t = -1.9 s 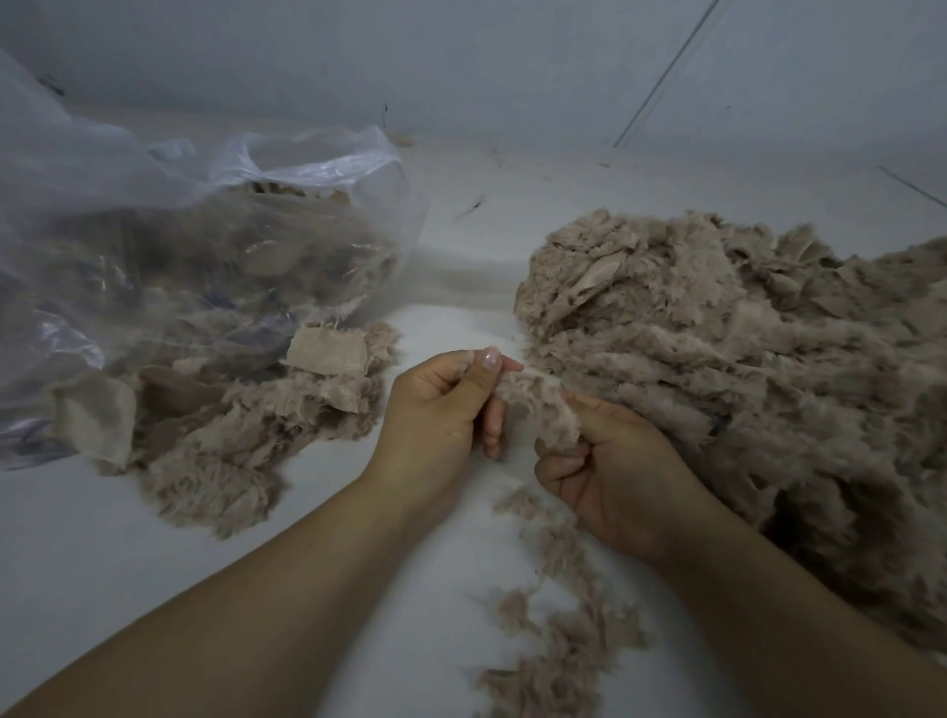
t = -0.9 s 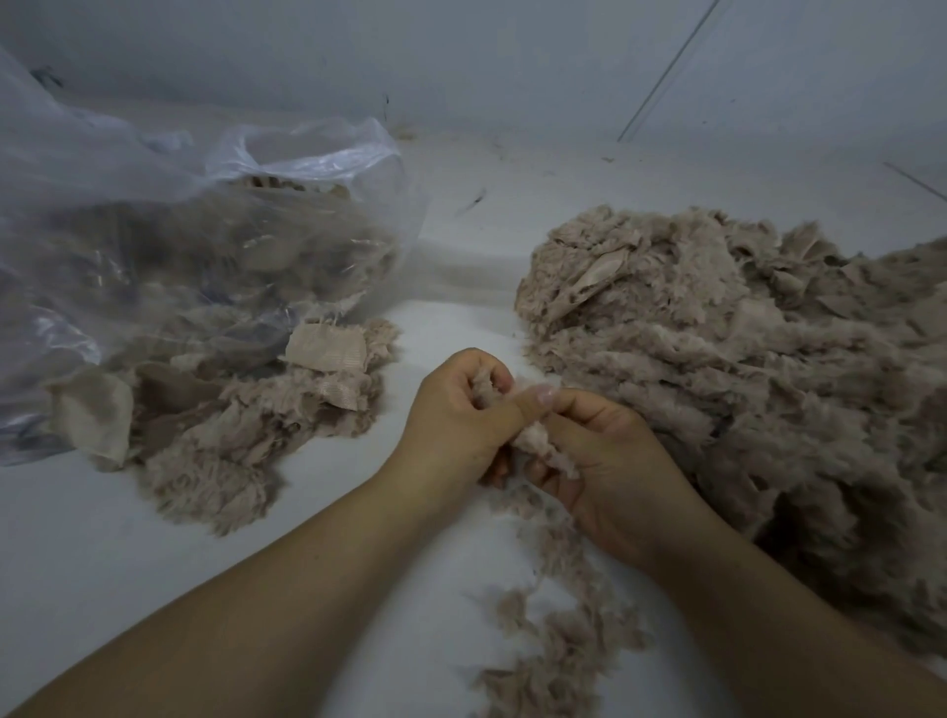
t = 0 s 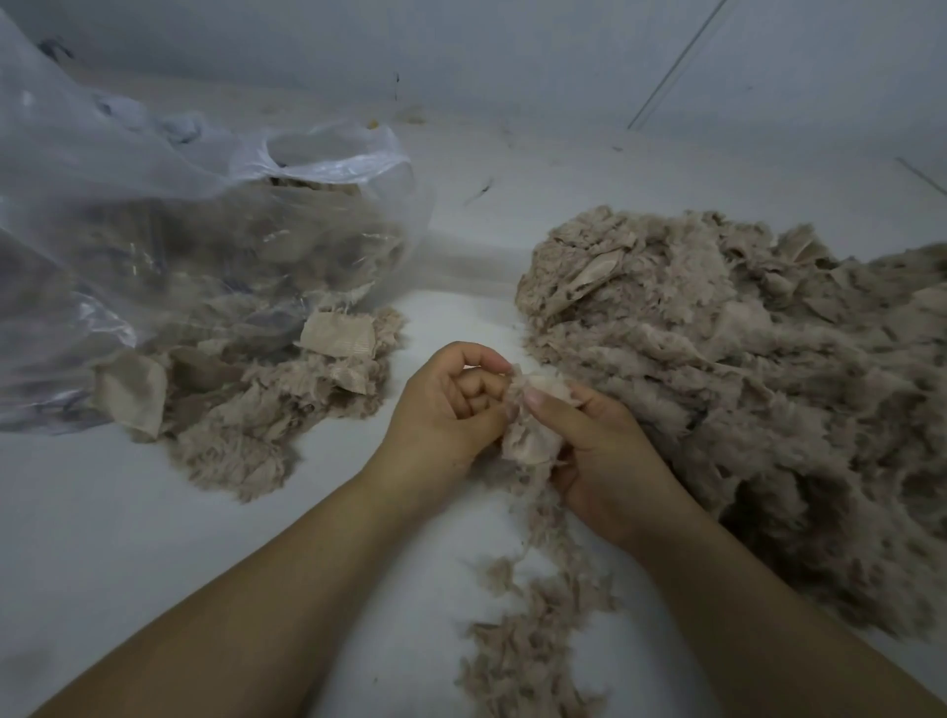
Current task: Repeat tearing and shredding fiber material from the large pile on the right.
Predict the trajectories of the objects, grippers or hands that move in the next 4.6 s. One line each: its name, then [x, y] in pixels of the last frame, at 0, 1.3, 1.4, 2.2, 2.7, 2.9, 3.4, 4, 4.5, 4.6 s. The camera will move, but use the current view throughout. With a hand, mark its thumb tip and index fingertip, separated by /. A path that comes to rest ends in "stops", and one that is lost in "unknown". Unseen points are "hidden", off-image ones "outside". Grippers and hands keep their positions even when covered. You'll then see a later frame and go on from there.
beige frayed fiber piece: [533, 420] [537, 409] [535, 422] [540, 411] [549, 418] [554, 425] [343, 329] stops
left hand: [508, 406]/[506, 378] [519, 390]/[510, 418] [527, 384]/[516, 424] [515, 383]/[501, 421] [502, 359]/[479, 422] [546, 421]/[526, 463] [546, 395]/[554, 367] [565, 390]/[547, 375] [510, 368]/[512, 381] [513, 374]/[510, 387]
right hand: [527, 397]/[504, 391] [550, 389]/[525, 385] [543, 386]/[516, 387] [539, 397]/[532, 398] [547, 395]/[550, 398] [550, 383]/[543, 404] [609, 370]/[605, 406] [615, 370]/[615, 402] [591, 373]/[566, 373] [591, 371]/[577, 373]

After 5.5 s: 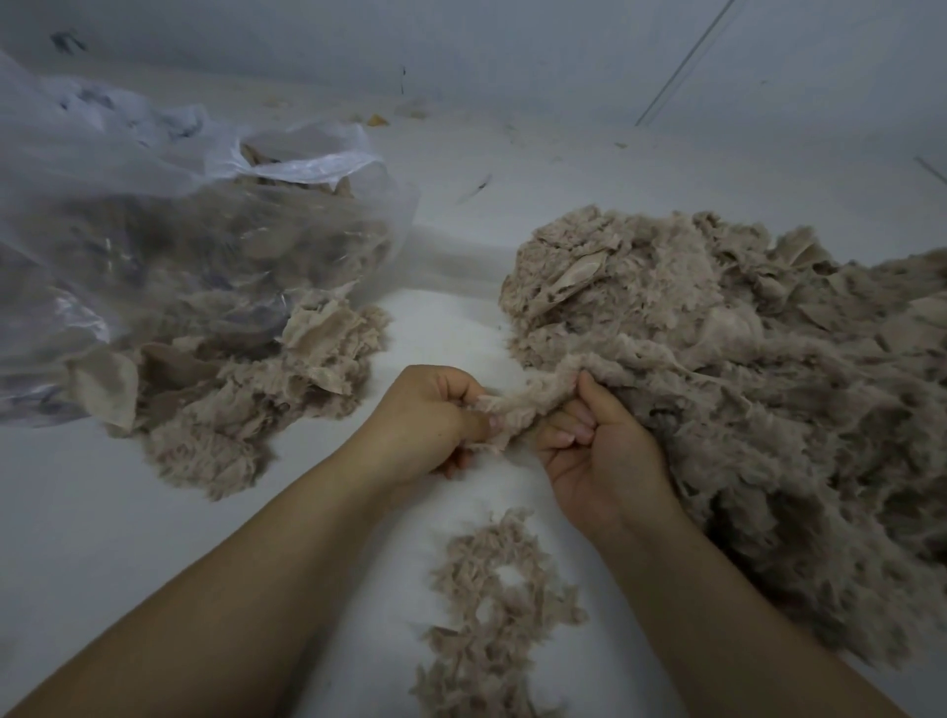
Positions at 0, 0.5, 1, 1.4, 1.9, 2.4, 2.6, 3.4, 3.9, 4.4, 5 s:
beige oval fiber piece: [533, 403] [530, 407] [527, 389] [532, 388] [534, 397] [515, 393] [519, 393] [525, 391] [486, 405] [494, 399] [302, 334]
small beige fiber tuft: [485, 415] [458, 367] [415, 532] stops
left hand: [494, 424]/[487, 428] [467, 392]/[447, 404] [501, 414]/[522, 402] [509, 407]/[522, 412] [521, 403]/[472, 429] [507, 384]/[495, 414] [497, 374]/[480, 409] [534, 474]/[511, 492] [489, 367]/[483, 409] [487, 367]/[479, 404] [516, 409]/[507, 399]
right hand: [576, 370]/[585, 395] [594, 369]/[585, 380] [540, 375]/[544, 398] [558, 373]/[565, 397] [558, 378]/[576, 403] [531, 379]/[531, 393] [529, 396]/[544, 406] [535, 390]/[559, 415] [522, 405]/[540, 434] [522, 393]/[514, 411] [568, 375]/[560, 398]

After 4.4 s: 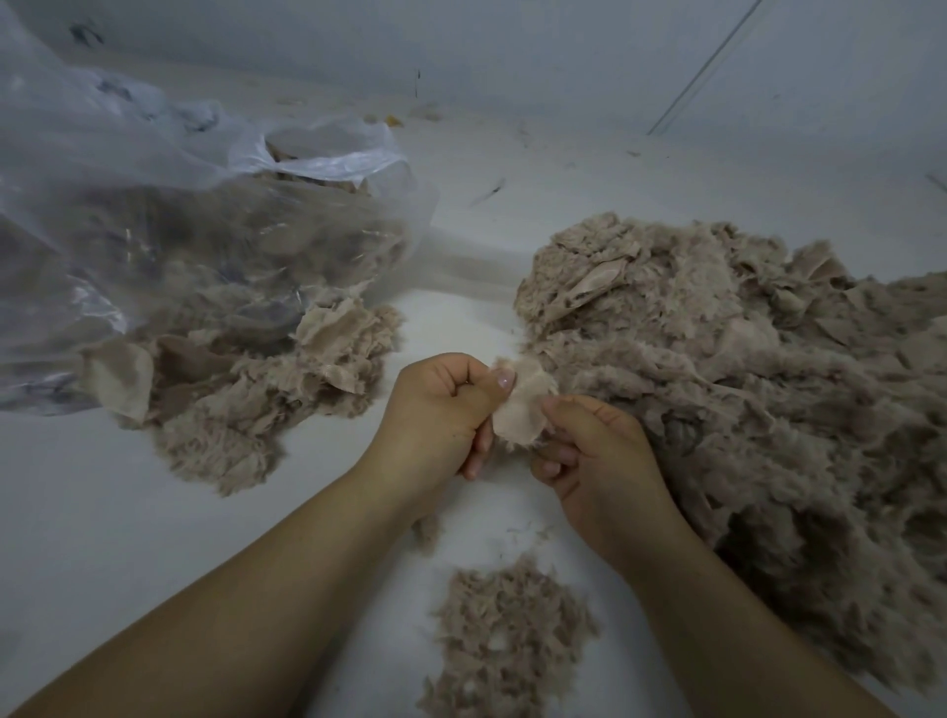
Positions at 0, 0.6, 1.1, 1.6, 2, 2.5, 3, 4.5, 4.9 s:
beige oval fiber piece: [522, 403] [330, 332] stops
beige squarish fiber piece: hidden [535, 407] [525, 410] [534, 410] [543, 413] [341, 289] [334, 300] stops
beige flat fiber piece: hidden hidden hidden hidden hidden hidden [558, 396] [530, 398] [546, 413]
left hand: [504, 370]/[494, 408] [529, 414]/[520, 403] [514, 383]/[511, 399] [512, 370]/[496, 396] [495, 349]/[477, 392] [451, 327]/[446, 328] [551, 392]/[547, 396] [495, 398]/[500, 403] [507, 416]/[520, 409]
right hand: [537, 398]/[530, 415] [583, 382]/[576, 404] [547, 388]/[526, 394] [558, 376]/[525, 399] [555, 385]/[538, 405] [594, 378]/[563, 407] [600, 384]/[560, 369] [572, 384]/[563, 387] [569, 363]/[527, 383]

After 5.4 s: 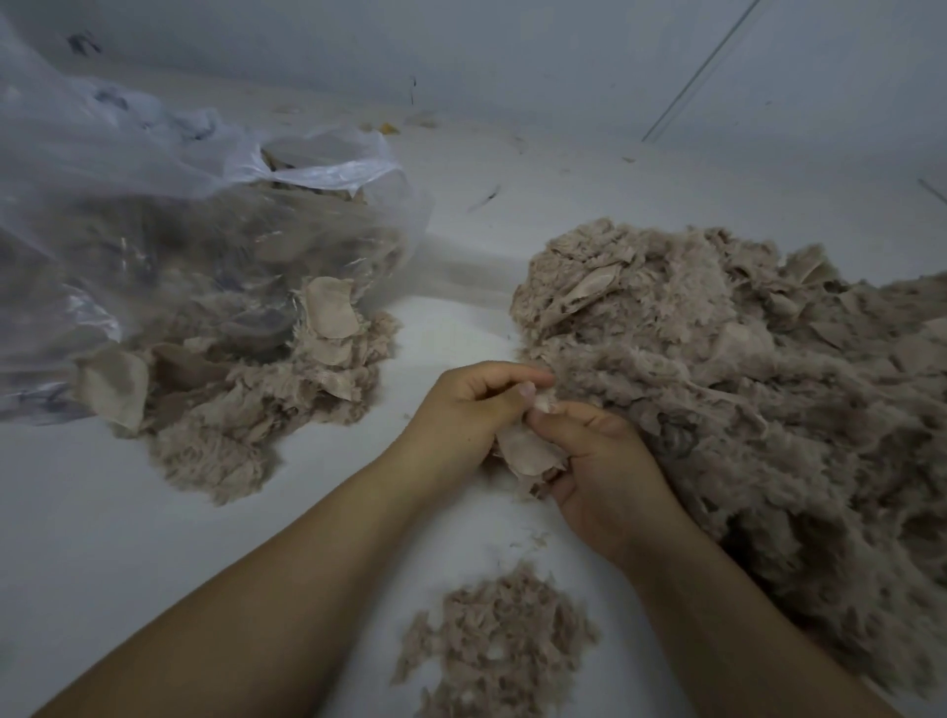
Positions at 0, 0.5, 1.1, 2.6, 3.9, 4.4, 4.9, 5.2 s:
beige flat fiber piece: [530, 441] [527, 438] [553, 407] [550, 404] [539, 418] [372, 267] [329, 293] [329, 293]
beige rounded fiber piece: hidden hidden hidden hidden hidden hidden [527, 403] [516, 383]
left hand: [525, 385]/[548, 378] [535, 373]/[539, 366] [545, 433]/[513, 469] [541, 422]/[546, 423] [538, 410]/[502, 454] [422, 315]/[438, 325] [496, 403]/[506, 410] [478, 376]/[492, 381]
right hand: [534, 404]/[517, 422] [525, 423]/[511, 424] [557, 394]/[530, 401] [559, 374]/[546, 414] [528, 409]/[514, 415] [576, 377]/[531, 398] [587, 380]/[538, 386] [581, 383]/[542, 386]

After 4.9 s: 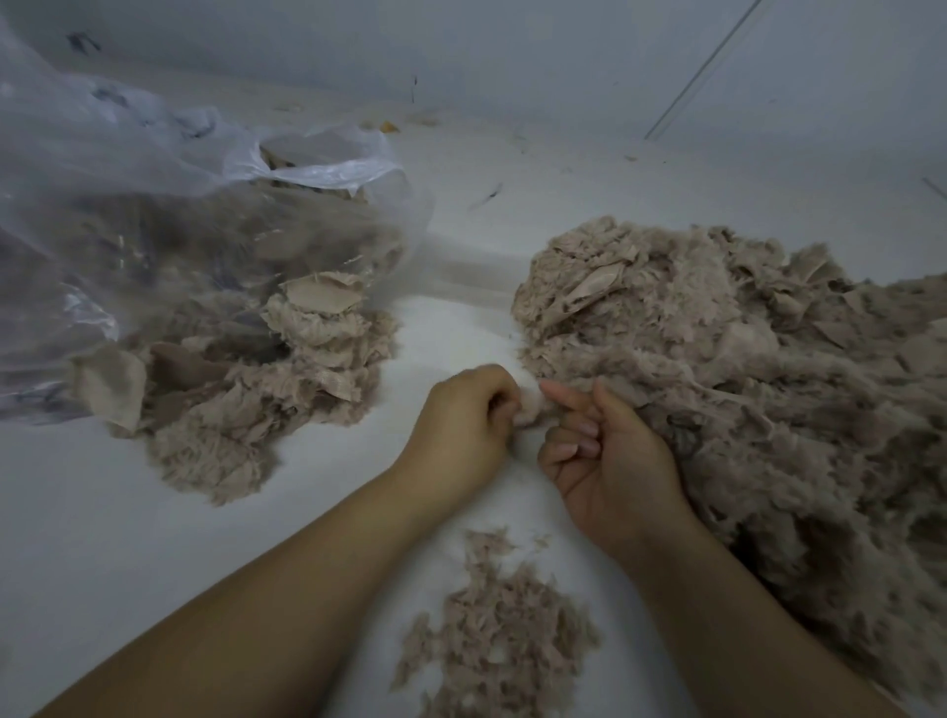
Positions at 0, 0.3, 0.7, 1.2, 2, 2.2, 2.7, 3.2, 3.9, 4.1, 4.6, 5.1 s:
beige rounded fiber piece: [528, 403] [517, 382] [535, 394] [531, 408] [545, 403] [525, 417] [531, 402] [275, 296] stops
beige curled fiber piece: hidden hidden hidden hidden hidden hidden hidden [548, 369] [521, 397] [530, 407] stops
left hand: [497, 403]/[507, 410] [479, 375]/[493, 381] [507, 417]/[539, 376] [535, 400]/[536, 397] [502, 396]/[526, 386] [529, 371]/[513, 394] [524, 393]/[496, 436] [529, 393]/[548, 328] [481, 401]/[492, 390] [485, 417]/[500, 415] [498, 379]/[501, 390] [503, 372]/[511, 387]
right hand: [590, 380]/[539, 386] [583, 383]/[544, 386] [548, 386]/[534, 393] [529, 414]/[509, 404] [544, 397]/[541, 402] [529, 402]/[508, 417] [543, 391]/[525, 410] [589, 377]/[562, 401] [586, 381]/[589, 408] [579, 382]/[577, 398] [568, 381]/[562, 399] [545, 394]/[537, 393]

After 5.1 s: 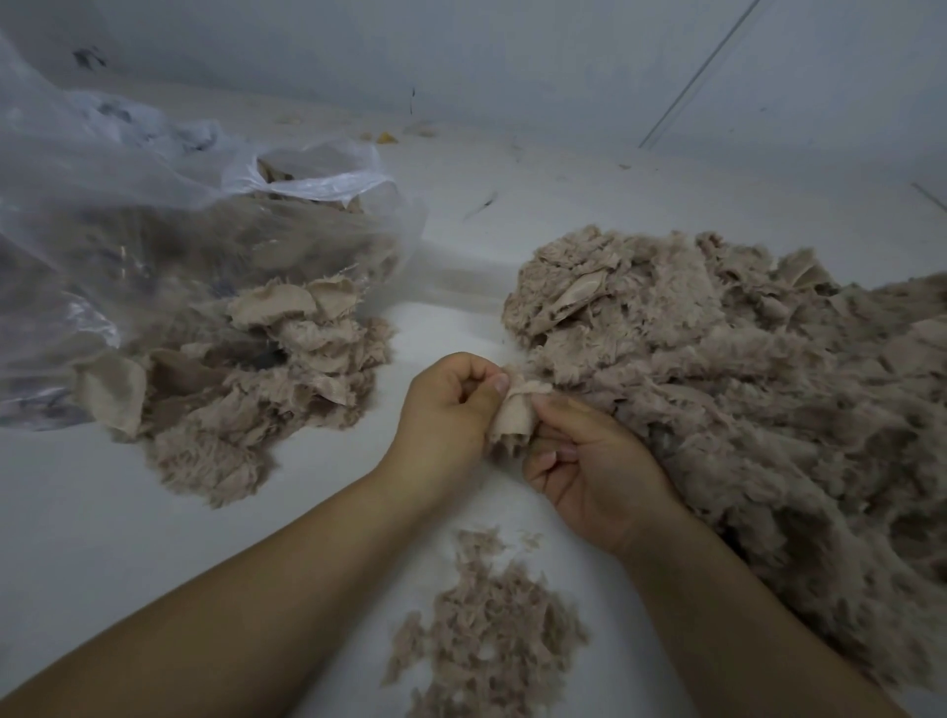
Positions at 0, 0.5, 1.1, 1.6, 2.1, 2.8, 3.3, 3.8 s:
beige curled fiber piece: [515, 415] [507, 407] [511, 412] [505, 416] [500, 395] [333, 269] [336, 296] [336, 296]
left hand: [495, 376]/[501, 391] [498, 376]/[498, 389] [510, 381]/[503, 411] [507, 372]/[495, 418] [496, 378]/[481, 422] [424, 322]/[429, 324] [489, 383]/[502, 393] [498, 391]/[498, 390]
right hand: [535, 397]/[527, 396] [524, 400]/[515, 404] [536, 378]/[525, 401] [516, 400]/[505, 417] [517, 397]/[510, 419] [528, 399]/[517, 423] [520, 405]/[494, 391] [519, 415]/[498, 398]

